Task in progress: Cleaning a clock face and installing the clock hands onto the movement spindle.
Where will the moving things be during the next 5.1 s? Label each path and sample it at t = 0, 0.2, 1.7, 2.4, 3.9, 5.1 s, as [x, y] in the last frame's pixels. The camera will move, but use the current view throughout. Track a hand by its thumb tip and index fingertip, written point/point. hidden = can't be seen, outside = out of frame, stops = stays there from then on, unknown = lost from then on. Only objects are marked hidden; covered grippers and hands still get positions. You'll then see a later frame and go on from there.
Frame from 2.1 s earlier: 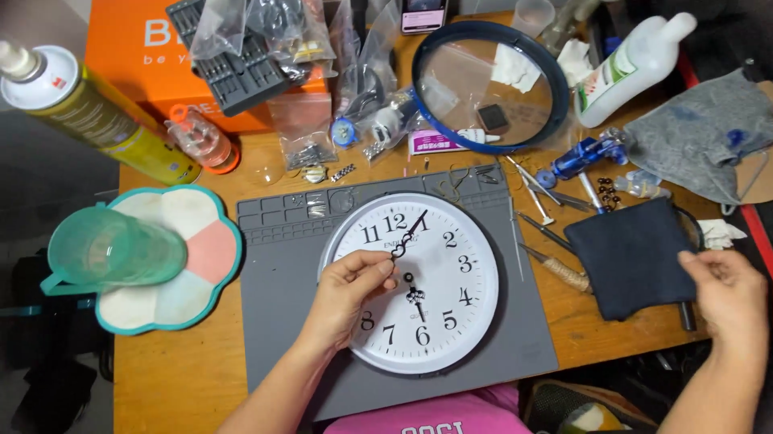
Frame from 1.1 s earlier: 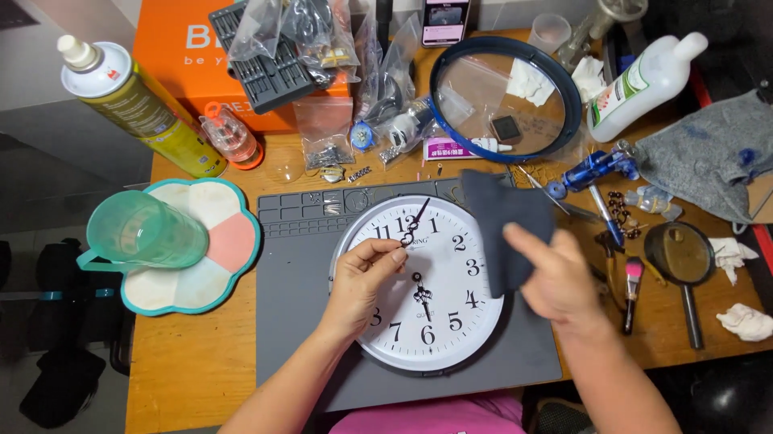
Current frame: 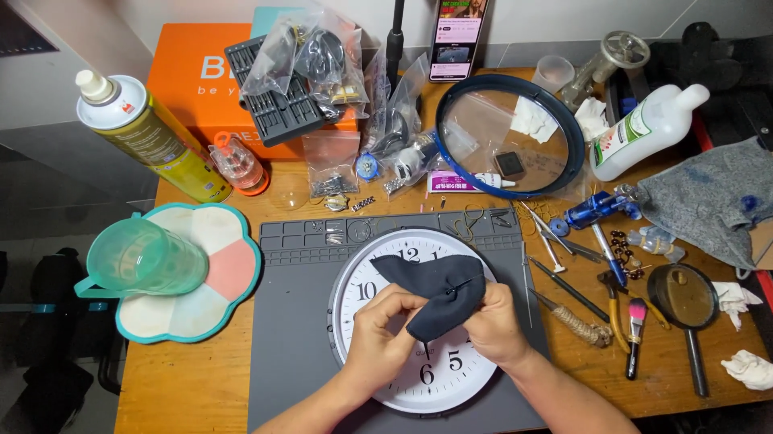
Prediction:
ornate black minute hand: [444, 293] [453, 289] [417, 280] [424, 300] hidden [406, 327]
dark navy cleaning cloth: [442, 289] [448, 287] [483, 269] [466, 283] [440, 299] [444, 304]
left hand: [424, 312]/[430, 313] [425, 311]/[432, 310] [399, 293]/[400, 298] [385, 316]/[389, 320] [422, 327]/[420, 325] [414, 319]/[408, 328]
right hand: [437, 304]/[435, 297] [443, 302]/[440, 292] [486, 278]/[487, 262] [462, 302]/[460, 295] [431, 309]/[431, 303] [438, 307]/[432, 274]

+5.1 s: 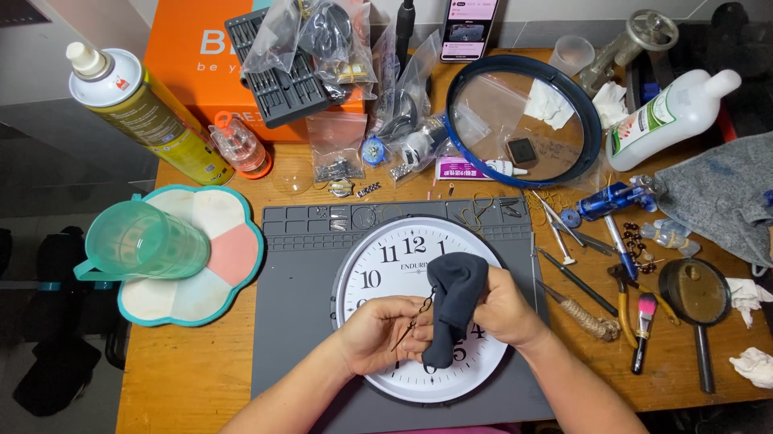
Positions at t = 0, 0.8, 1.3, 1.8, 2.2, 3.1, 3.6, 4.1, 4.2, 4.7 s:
ornate black minute hand: [413, 322] [426, 263] [429, 291] [407, 283] [412, 286] [409, 245] [443, 261] [449, 269] [451, 270] [454, 277]
dark navy cleaning cloth: [453, 299] [474, 280] [458, 329] [464, 317] [456, 335] [577, 268] [589, 269] stops
left hand: [421, 314]/[415, 323] [419, 288]/[432, 278] [420, 291]/[425, 293] [382, 263]/[389, 268] [396, 274]/[399, 278] [412, 288]/[406, 289] [429, 299]/[427, 301] [430, 303]/[425, 313] [432, 307]/[427, 314] [432, 311]/[427, 319]
right hand: [446, 302]/[441, 267] [498, 252]/[500, 247] [438, 309]/[429, 313] [449, 294]/[440, 287] [438, 321]/[424, 319] [580, 253]/[589, 231] [438, 272]/[445, 287] [432, 290]/[439, 298] [439, 284]/[444, 292] [451, 279]/[460, 292]

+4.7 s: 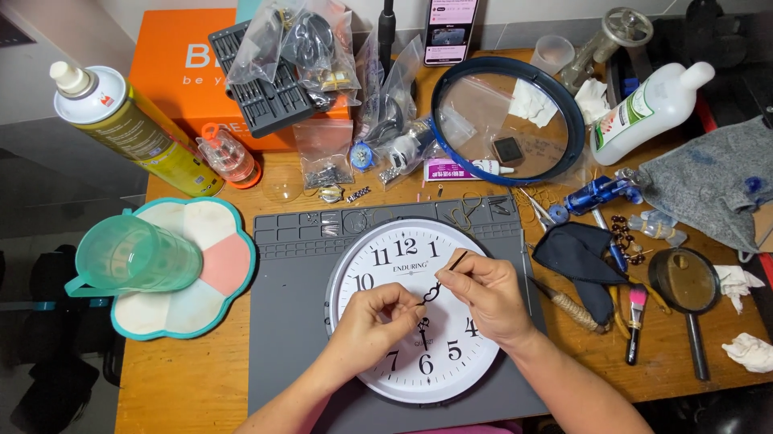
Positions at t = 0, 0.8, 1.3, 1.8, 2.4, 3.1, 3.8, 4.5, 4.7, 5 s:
ornate black minute hand: [443, 276] [423, 255] [439, 270] [443, 277] [414, 271] [428, 324] [433, 316] [422, 323] stops
left hand: [423, 310]/[418, 318] [412, 291]/[414, 296] [418, 303]/[418, 312] [421, 309]/[422, 316] [381, 268]/[388, 270] [408, 296]/[412, 299] [348, 252]/[350, 232] [384, 296]/[403, 287] [385, 296]/[402, 288] [403, 300]/[406, 301]
right hand: [440, 278]/[449, 290] [442, 275]/[435, 263] [428, 289]/[431, 292] [444, 277]/[446, 284] [445, 277]/[446, 278] [424, 308]/[418, 296] [437, 300]/[431, 284] [423, 305]/[425, 293] stops

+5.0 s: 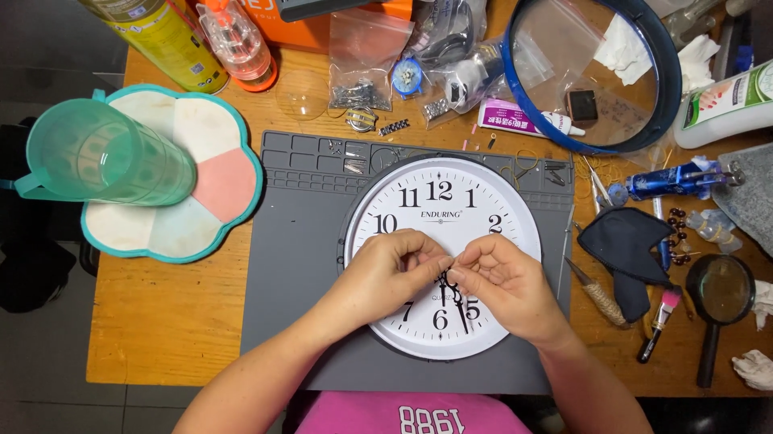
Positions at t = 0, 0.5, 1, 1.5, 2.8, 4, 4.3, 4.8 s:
ornate black minute hand: [457, 297] [444, 293] [448, 293] [451, 292] [469, 273] [464, 271] [470, 275] [471, 274]
left hand: [441, 269]/[442, 269] [436, 250]/[428, 268] [442, 258]/[430, 277] [447, 258]/[436, 276] [400, 283]/[431, 254] [414, 286]/[440, 261] [410, 283]/[439, 260] [402, 286]/[434, 259]
right hand: [458, 273]/[460, 263] [462, 305]/[450, 306] [473, 278]/[466, 277] [458, 304]/[457, 316] [483, 267]/[482, 288] [482, 267]/[481, 280] [464, 259]/[456, 262] [456, 254]/[452, 263]

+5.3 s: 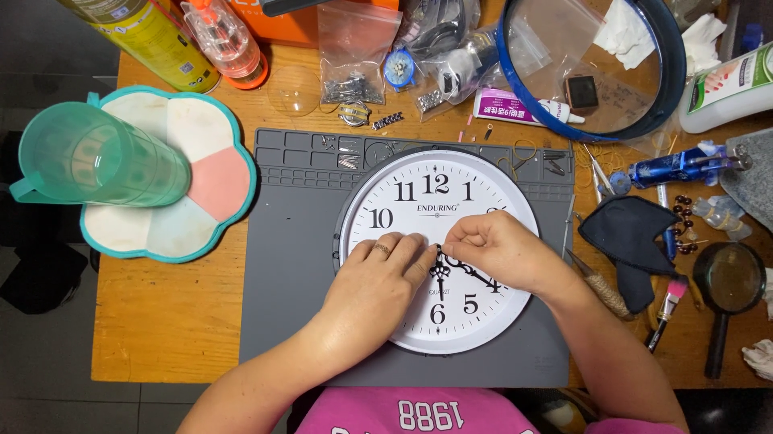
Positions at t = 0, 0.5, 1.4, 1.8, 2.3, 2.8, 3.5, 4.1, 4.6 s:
ornate black minute hand: [467, 268] [468, 268] [468, 268] [460, 278] [452, 280] [445, 283] [440, 283] [440, 296] [440, 296]
dark navy cleaning cloth: [628, 241] [628, 241] [628, 241] [628, 241] [628, 241] [628, 241] [628, 241] [628, 241] [645, 230]
left hand: [406, 279]/[429, 254] [409, 278]/[430, 253] [376, 187]/[377, 151] [370, 185]/[381, 157] [371, 189]/[382, 160] [369, 190]/[382, 162] [368, 190]/[383, 163] [368, 187]/[379, 160] [372, 199]/[371, 185]
right hand: [453, 248]/[448, 259] [452, 247]/[447, 258] [489, 273]/[479, 267] [482, 286]/[469, 285] [484, 299]/[483, 306] [476, 326]/[459, 316] [467, 332]/[444, 316] [546, 310]/[526, 278] [603, 249]/[595, 244]

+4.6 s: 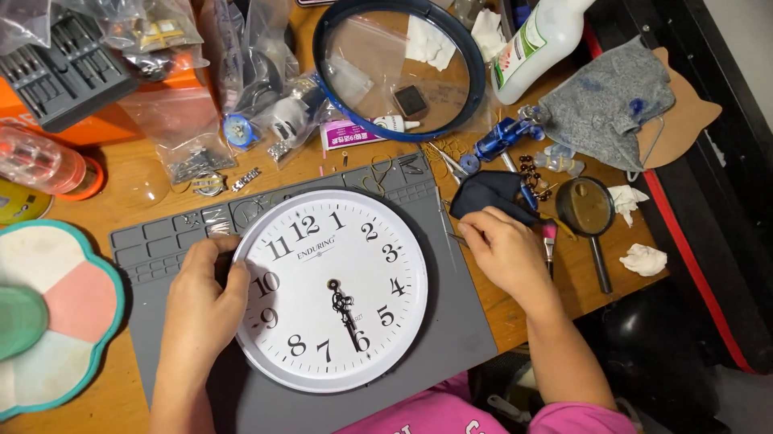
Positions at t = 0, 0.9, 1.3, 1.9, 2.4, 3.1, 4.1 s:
dark navy cleaning cloth: [493, 199] [426, 237] [400, 270] [453, 177] [414, 196] [416, 210] [426, 272]
thin second hand: [446, 231] [424, 324] [392, 297] [356, 176] [410, 176] [428, 183] [377, 217]
left hand: [238, 264]/[238, 250] [356, 316]/[359, 284] [340, 306]/[348, 287] [344, 238]/[346, 211] [391, 207]/[391, 207] [403, 229]/[405, 235] [361, 208]/[365, 209]
right hand: [466, 228]/[462, 225] [376, 293]/[375, 297] [395, 239]/[383, 223] [505, 130]/[507, 127] [437, 185]/[423, 180] [411, 212]/[405, 200] [408, 243]/[401, 243]

